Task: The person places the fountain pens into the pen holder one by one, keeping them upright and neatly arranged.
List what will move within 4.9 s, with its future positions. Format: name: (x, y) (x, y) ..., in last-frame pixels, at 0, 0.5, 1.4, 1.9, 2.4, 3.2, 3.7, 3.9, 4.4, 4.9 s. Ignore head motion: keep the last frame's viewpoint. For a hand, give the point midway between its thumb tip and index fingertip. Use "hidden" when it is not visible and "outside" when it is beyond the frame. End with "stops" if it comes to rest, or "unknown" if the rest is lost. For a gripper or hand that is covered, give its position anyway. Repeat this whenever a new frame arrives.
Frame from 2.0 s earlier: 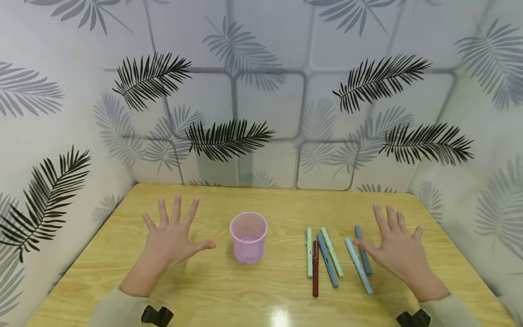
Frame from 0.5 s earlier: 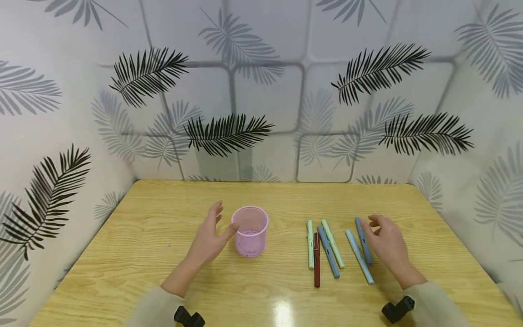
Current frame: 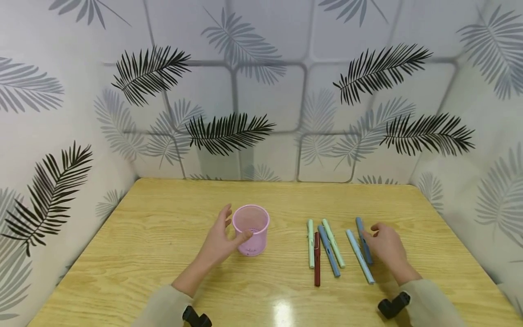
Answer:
dark blue fountain pen: (364, 241) (364, 241) (366, 240) (368, 236) (366, 229) (346, 218) (331, 212) (324, 212) (307, 204) (288, 198)
right hand: (359, 225) (359, 229) (357, 230) (359, 225) (357, 218) (339, 209) (326, 207) (320, 207) (304, 201) (286, 196)

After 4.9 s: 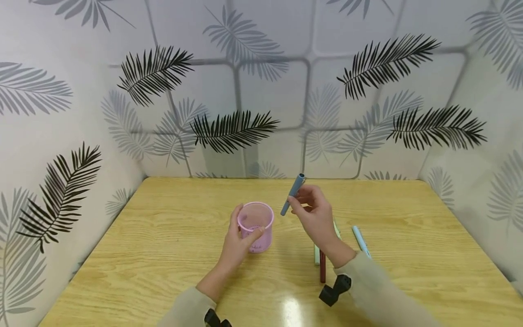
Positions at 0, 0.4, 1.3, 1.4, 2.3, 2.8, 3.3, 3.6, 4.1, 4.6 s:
dark blue fountain pen: (293, 194) (279, 199) (270, 214) (268, 216) (247, 221) stops
right hand: (291, 192) (279, 196) (273, 208) (274, 207) (275, 208) (288, 209) (301, 212) (311, 215) (329, 219) (347, 224)

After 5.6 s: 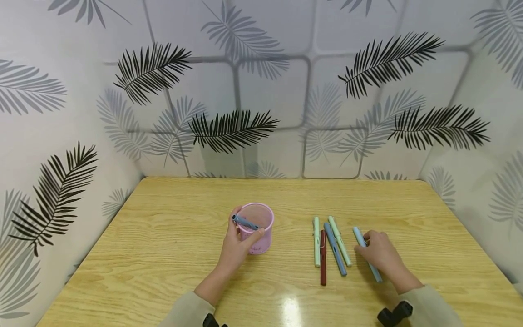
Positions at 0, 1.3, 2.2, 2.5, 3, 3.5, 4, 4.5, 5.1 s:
light blue fountain pen: (368, 254) (361, 236) (335, 218) (324, 214) (310, 205) (287, 203) (273, 204) (272, 212) (267, 221)
right hand: (354, 237) (350, 218) (329, 203) (320, 201) (307, 196) (287, 195) (275, 195) (273, 203) (269, 211)

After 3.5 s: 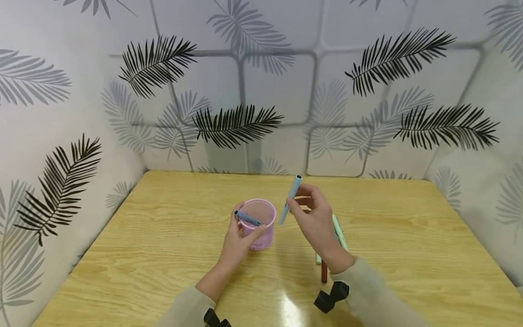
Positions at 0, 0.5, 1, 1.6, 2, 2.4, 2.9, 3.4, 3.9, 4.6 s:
light blue fountain pen: (290, 200) (276, 200) (274, 208) (270, 217) stops
right hand: (290, 192) (278, 192) (276, 199) (272, 208) (273, 210) (277, 212) (283, 216) (293, 219) (302, 223) (324, 220)

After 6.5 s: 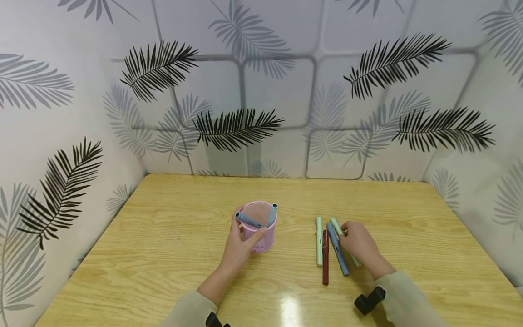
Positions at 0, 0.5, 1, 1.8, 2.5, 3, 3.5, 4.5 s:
light green fountain pen: (345, 241) (347, 240) (348, 237) (337, 220) (307, 210) (287, 191) (273, 185) (262, 215)
right hand: (336, 227) (339, 227) (339, 225) (329, 213) (305, 203) (289, 186) (276, 182) (282, 196)

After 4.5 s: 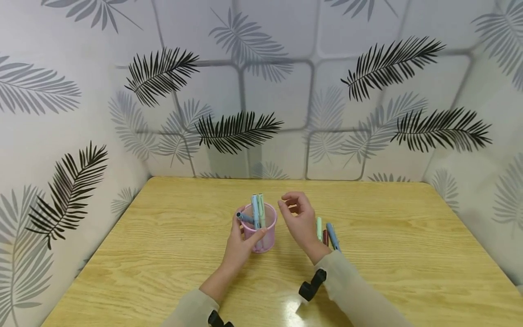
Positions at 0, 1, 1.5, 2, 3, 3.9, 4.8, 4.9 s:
right hand: (281, 197) (299, 202) (318, 205) (327, 214) (332, 232) (330, 234) (335, 226) (335, 225)

